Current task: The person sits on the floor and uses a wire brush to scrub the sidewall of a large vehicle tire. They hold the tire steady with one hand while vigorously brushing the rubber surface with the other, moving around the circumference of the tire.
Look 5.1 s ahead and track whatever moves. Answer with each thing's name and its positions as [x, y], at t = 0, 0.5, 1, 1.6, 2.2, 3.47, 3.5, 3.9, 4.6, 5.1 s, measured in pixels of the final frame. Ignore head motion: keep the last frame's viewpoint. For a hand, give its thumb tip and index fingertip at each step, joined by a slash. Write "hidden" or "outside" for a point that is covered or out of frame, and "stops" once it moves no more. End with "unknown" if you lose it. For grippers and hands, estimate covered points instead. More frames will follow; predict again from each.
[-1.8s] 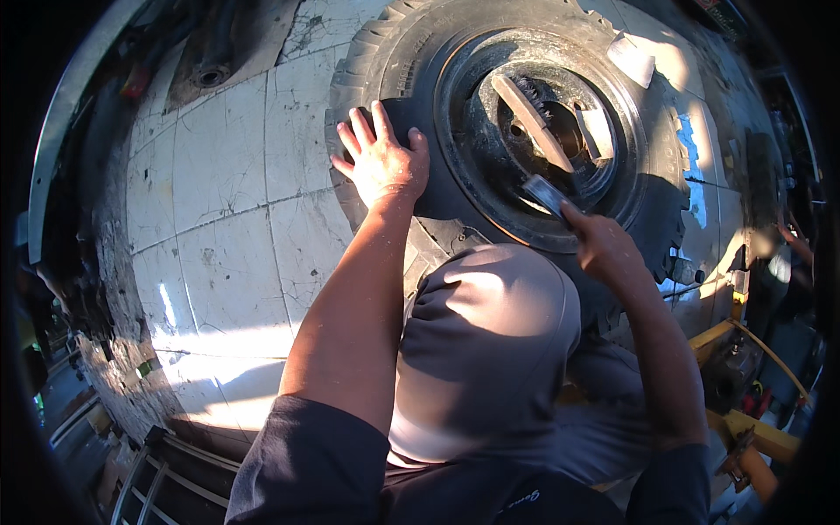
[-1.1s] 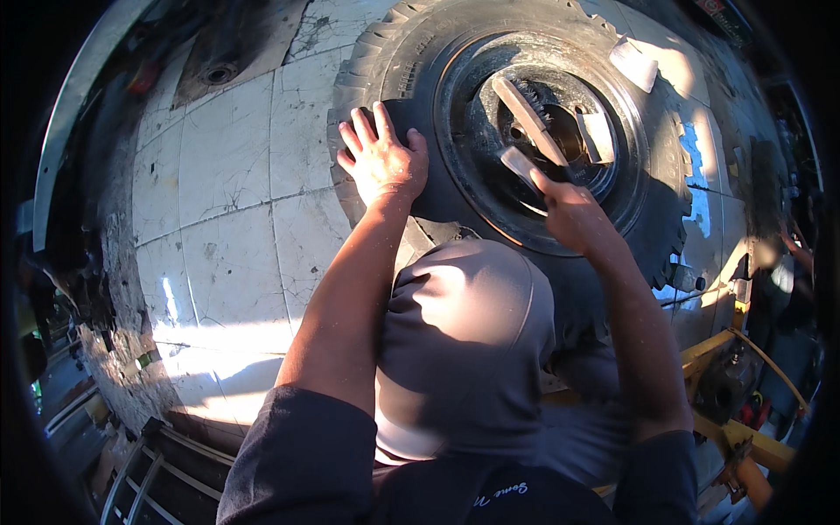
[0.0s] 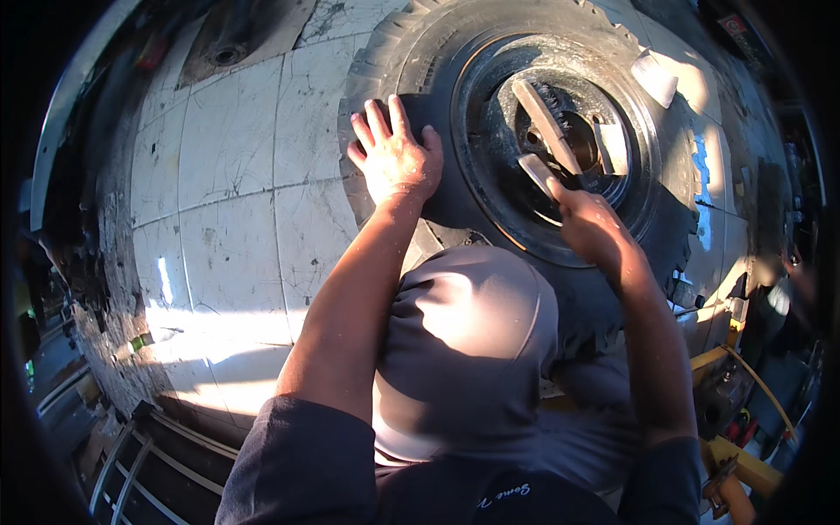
metal scraper with blue handle: [555, 190] [548, 179] [614, 259] [609, 231] [616, 231] [605, 222] [602, 219] [607, 233] [573, 223] [636, 224]
right hand: [567, 208]/[551, 185] [553, 182]/[551, 183] [614, 266]/[623, 252] [612, 237]/[607, 211] [610, 243]/[604, 215] [605, 225]/[598, 213] [604, 226]/[597, 214] [610, 251]/[606, 226] [577, 240]/[572, 203] [638, 224]/[635, 210]

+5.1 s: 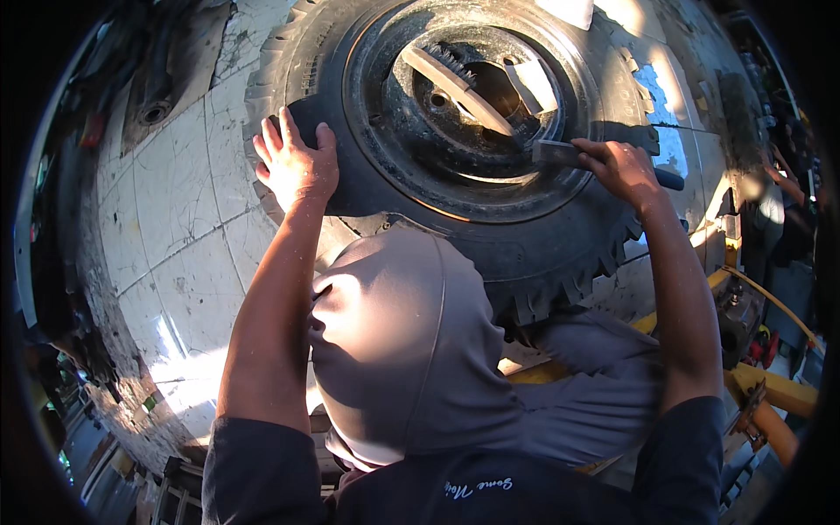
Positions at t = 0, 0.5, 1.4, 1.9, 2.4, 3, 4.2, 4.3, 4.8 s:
metal scraper with blue handle: [583, 159] [552, 156] [514, 145] [522, 150] [513, 174] [598, 160] [585, 132] [561, 143] [577, 142]
wooden wire brush: [457, 89] [448, 87] [435, 85] stops
right hand: [584, 158]/[579, 145] [555, 153]/[550, 144] [514, 135]/[515, 126] [529, 146]/[528, 142] [514, 172]/[513, 159] [596, 160]/[597, 149] [578, 144]/[587, 120] [550, 157]/[560, 131] [568, 149]/[581, 127]

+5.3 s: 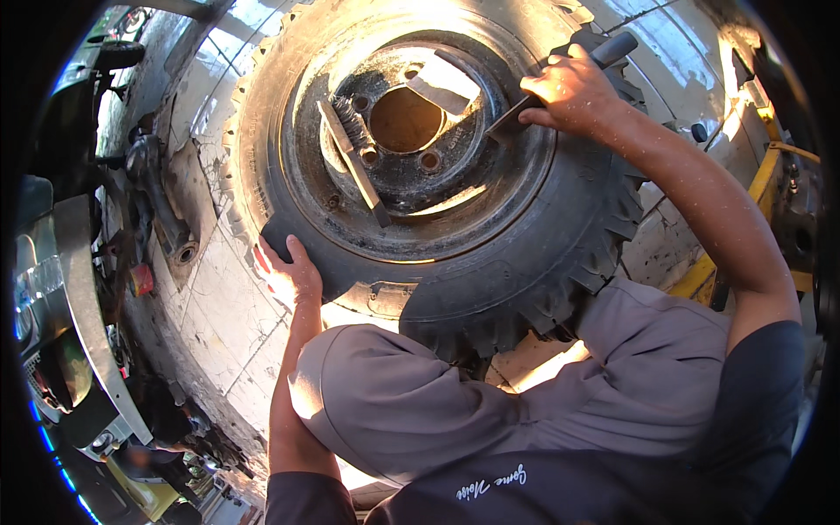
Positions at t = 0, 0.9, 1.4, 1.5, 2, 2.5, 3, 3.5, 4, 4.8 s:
metal scraper with blue handle: [533, 102] [524, 106] [482, 122] [481, 100] [462, 83] [479, 154] [515, 130] [485, 91] [481, 87] [425, 53]
folded piece of sandpaper: [444, 84] [444, 84] [444, 84] [444, 84] [439, 78] [412, 158] [417, 163] stops
right hand: [526, 118]/[529, 87] [510, 117]/[527, 90] [487, 148]/[497, 119] [488, 120]/[492, 94] [471, 102]/[469, 78] [512, 197]/[502, 148] [516, 146]/[509, 111] [491, 105]/[478, 84] [476, 101]/[471, 83] [435, 64]/[414, 43]

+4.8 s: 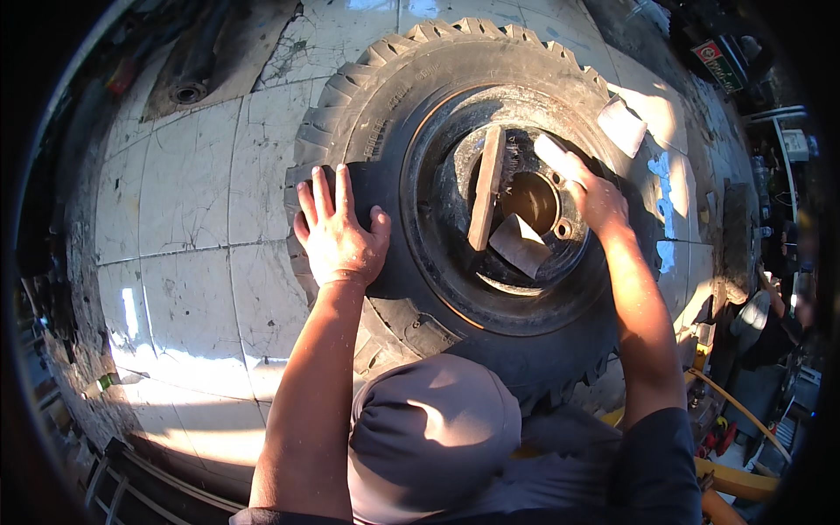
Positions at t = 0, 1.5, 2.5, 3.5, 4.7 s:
metal scraper with blue handle: [570, 168] [554, 241] [542, 259] stops
folded piece of sandpaper: [520, 245] [520, 245] [597, 253] [597, 262] [621, 288]
left hand: [373, 211]/[337, 165] [364, 203]/[327, 160] [366, 198]/[330, 156] [363, 204]/[329, 161] [352, 262]/[292, 238]
right hand: [572, 184]/[572, 156] [546, 269]/[557, 233] [590, 277]/[594, 264] [587, 279]/[595, 266] [629, 302]/[619, 298]

